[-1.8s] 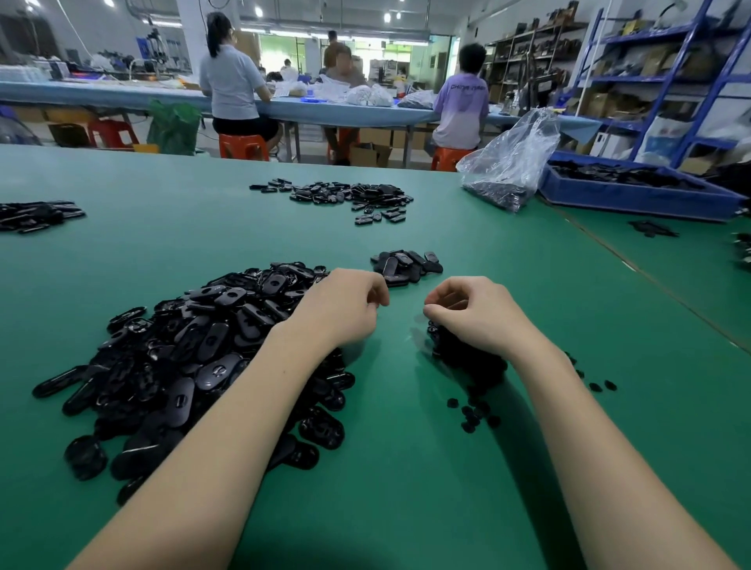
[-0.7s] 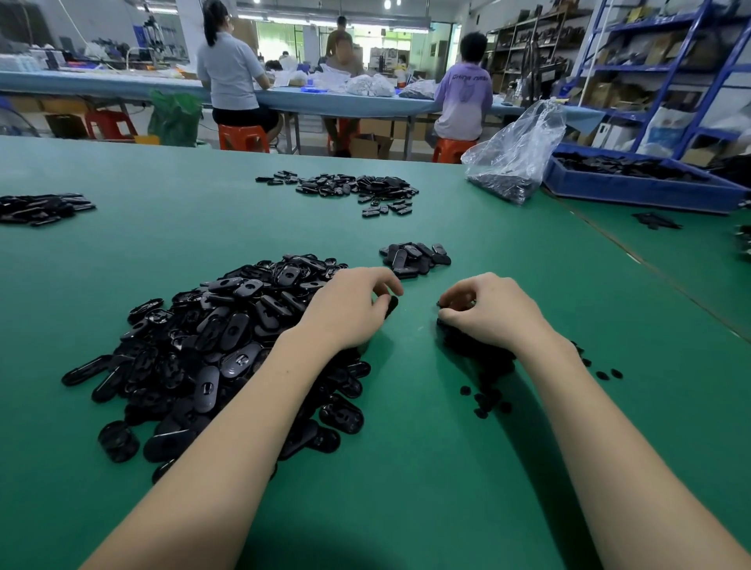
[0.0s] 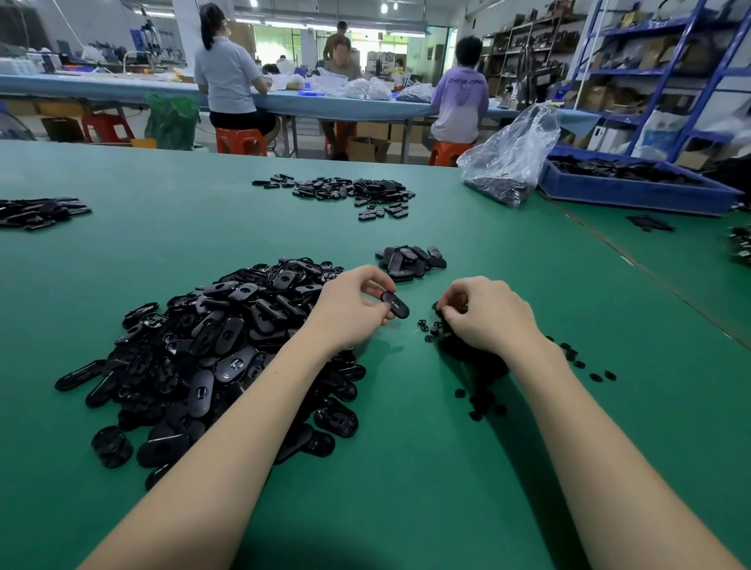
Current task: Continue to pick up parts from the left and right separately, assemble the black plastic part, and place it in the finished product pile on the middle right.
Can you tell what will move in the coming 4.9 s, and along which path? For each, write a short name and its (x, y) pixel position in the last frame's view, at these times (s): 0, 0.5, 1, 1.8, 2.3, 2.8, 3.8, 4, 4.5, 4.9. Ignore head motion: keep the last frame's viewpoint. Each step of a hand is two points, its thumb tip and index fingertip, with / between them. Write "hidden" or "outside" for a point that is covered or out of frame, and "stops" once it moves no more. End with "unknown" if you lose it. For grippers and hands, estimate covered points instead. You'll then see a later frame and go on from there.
black oval plastic part: (395, 304) (404, 296) (407, 292) (414, 296) (413, 298) (408, 292) (409, 295) (409, 296) (408, 296) (412, 306)
left hand: (381, 302)/(394, 293) (396, 306)/(396, 285) (406, 306)/(406, 286) (417, 312)/(416, 289) (413, 315)/(415, 293) (407, 305)/(407, 289) (411, 307)/(409, 293) (410, 307)/(408, 294) (410, 302)/(405, 292) (411, 315)/(409, 300)
right hand: (449, 307)/(441, 310) (421, 296)/(420, 291) (417, 297)/(418, 292) (421, 299)/(426, 297) (414, 302)/(426, 305) (412, 295)/(421, 298) (417, 301)/(428, 303) (417, 302)/(428, 303) (415, 301)/(425, 303) (422, 297)/(427, 297)

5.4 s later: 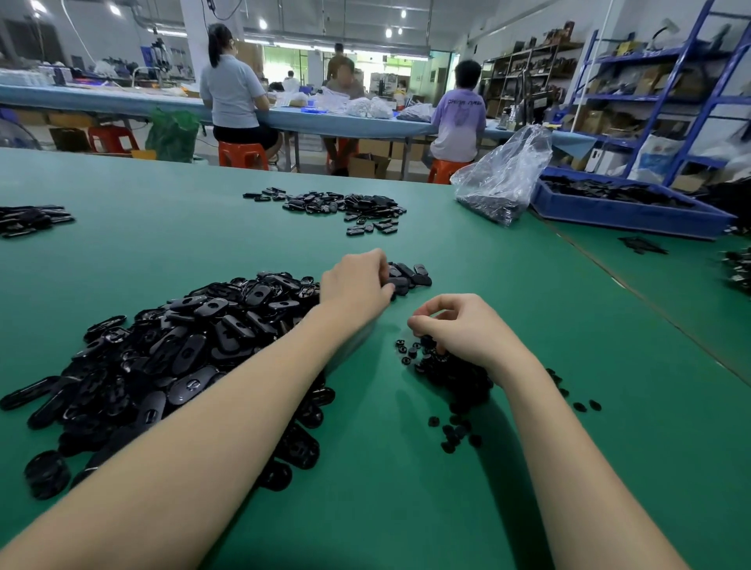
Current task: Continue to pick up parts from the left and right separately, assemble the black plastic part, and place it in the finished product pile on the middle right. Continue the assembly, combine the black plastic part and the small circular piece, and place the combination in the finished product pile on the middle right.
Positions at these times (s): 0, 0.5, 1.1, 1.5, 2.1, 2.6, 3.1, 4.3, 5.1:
black oval plastic part: hidden hidden (323, 389) (353, 350) (374, 328) (372, 325) (379, 322) (383, 327) (385, 325)
small black round piece: hidden hidden hidden hidden hidden (408, 354) (393, 312) hidden hidden
left hand: (391, 280)/(385, 275) (386, 296)/(382, 292) (346, 321)/(358, 327) (350, 319)/(360, 322) (366, 327)/(368, 326) (366, 329)/(369, 324) (367, 334)/(374, 322) (373, 335)/(379, 315) (374, 333)/(382, 310)
right hand: (410, 319)/(414, 322) (410, 319)/(413, 323) (326, 394)/(329, 381) (361, 352)/(368, 349) (410, 317)/(408, 324) (414, 345)/(413, 345) (389, 316)/(394, 313) (386, 325)/(393, 323) (385, 325)/(396, 325)

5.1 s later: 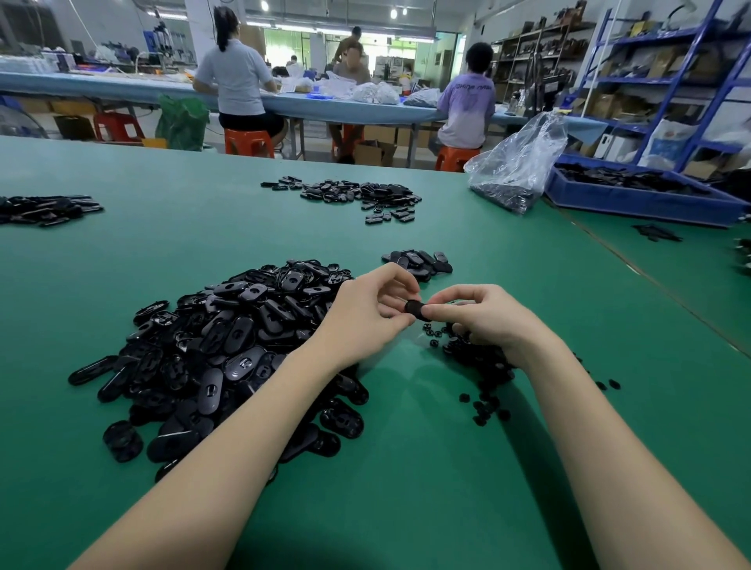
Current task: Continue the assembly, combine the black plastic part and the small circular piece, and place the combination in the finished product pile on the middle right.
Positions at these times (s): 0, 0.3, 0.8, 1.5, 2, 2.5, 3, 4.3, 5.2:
black oval plastic part: (417, 309) (411, 306) (409, 307) (408, 302) (406, 302) (408, 268) hidden hidden hidden
left hand: (406, 316)/(415, 295) (411, 315)/(416, 301) (406, 320)/(412, 308) (411, 309)/(412, 301) (401, 305)/(399, 294) (388, 289)/(383, 282) (348, 252)/(375, 274) (393, 306)/(401, 294) (394, 313)/(397, 290)
right hand: (417, 309)/(426, 309) (409, 310)/(423, 311) (416, 312)/(420, 311) (416, 308)/(423, 306) (414, 313)/(413, 297) (416, 269)/(416, 265) (383, 322)/(381, 327) (435, 307)/(433, 312) (416, 302)/(408, 301)

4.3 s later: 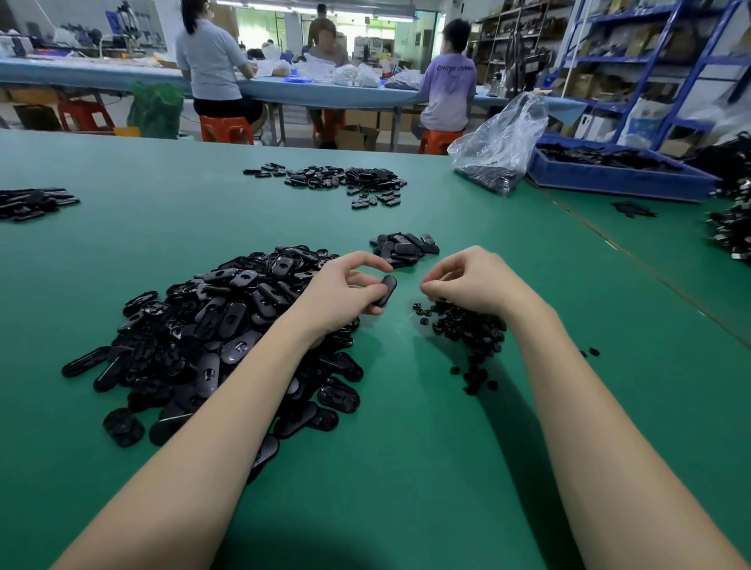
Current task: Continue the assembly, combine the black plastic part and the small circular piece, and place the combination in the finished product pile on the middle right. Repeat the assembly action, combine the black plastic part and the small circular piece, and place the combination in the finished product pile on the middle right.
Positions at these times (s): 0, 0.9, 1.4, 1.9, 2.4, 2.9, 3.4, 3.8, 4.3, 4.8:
black oval plastic part: (385, 290) (388, 280) (393, 279) (396, 283) (393, 282) (390, 282) (389, 286) (388, 279) (402, 240) hidden
left hand: (383, 287)/(390, 274) (385, 294)/(387, 271) (387, 291)/(394, 274) (384, 289)/(400, 277) (388, 295)/(399, 284) (390, 291)/(395, 283) (391, 291)/(395, 289) (378, 277)/(374, 268) (363, 269)/(367, 271) (357, 269)/(367, 274)
right hand: (424, 286)/(422, 291) (406, 281)/(398, 281) (401, 278)/(401, 277) (400, 282)/(409, 277) (392, 288)/(407, 289) (397, 291)/(405, 290) (396, 293)/(408, 296) (393, 285)/(396, 274) (405, 232)/(411, 232) (382, 314)/(388, 315)

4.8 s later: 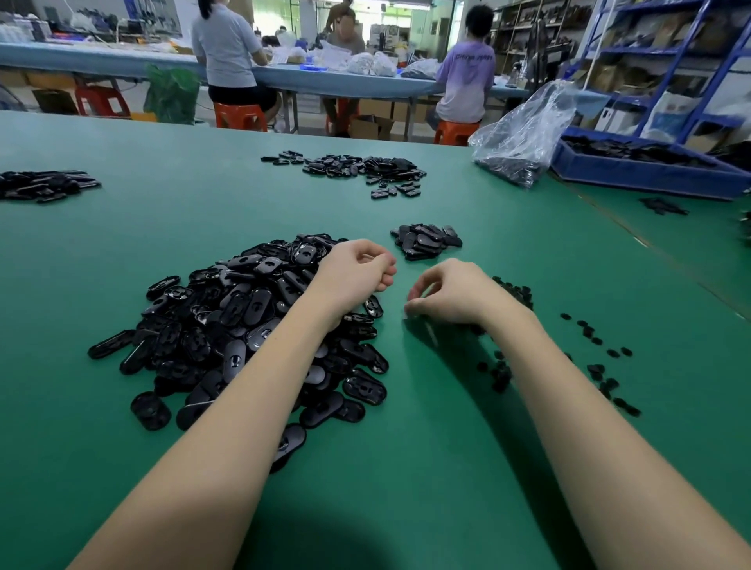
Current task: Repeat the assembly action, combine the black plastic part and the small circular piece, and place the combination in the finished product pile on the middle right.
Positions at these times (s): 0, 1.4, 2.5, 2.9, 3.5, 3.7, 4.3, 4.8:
black oval plastic part: hidden (411, 267) (419, 258) (420, 256) (412, 268) (410, 269) (404, 270) (430, 254)
left hand: (381, 259)/(391, 265) (403, 270)/(412, 252) (413, 270)/(417, 250) (415, 269)/(416, 247) (414, 280)/(412, 264) (413, 281)/(410, 266) (407, 280)/(404, 266) (401, 258)/(395, 251)
right hand: (406, 306)/(412, 307) (437, 294)/(440, 288) (418, 265)/(431, 259) (423, 255)/(434, 253) (421, 276)/(429, 276) (420, 276)/(428, 278) (414, 274)/(422, 278) (430, 259)/(434, 253)

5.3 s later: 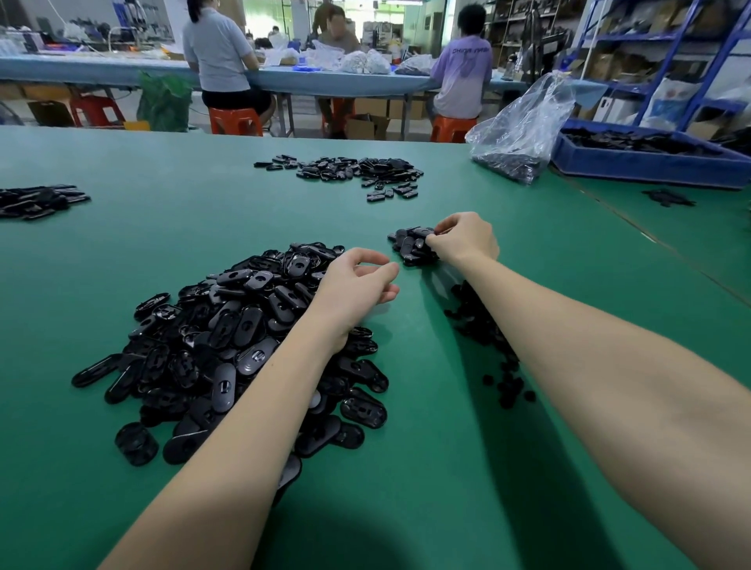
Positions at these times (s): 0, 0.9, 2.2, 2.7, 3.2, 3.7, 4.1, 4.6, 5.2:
black oval plastic part: hidden hidden (402, 277) (413, 279) (412, 278) (416, 276) (415, 269) stops
left hand: (394, 265)/(389, 265) (373, 309)/(387, 312) (396, 272)/(409, 277) (405, 286)/(403, 268) (412, 301)/(413, 274) (405, 283)/(410, 267) (414, 287)/(407, 271) (417, 281)/(408, 272) (413, 284)/(422, 269)
right hand: (429, 233)/(433, 230) (427, 295)/(425, 303) (446, 300)/(449, 304) (432, 280)/(426, 277) (421, 275)/(426, 274) (429, 269)/(429, 269) (424, 275)/(429, 271) (421, 272)/(427, 266) (420, 277)/(424, 274)

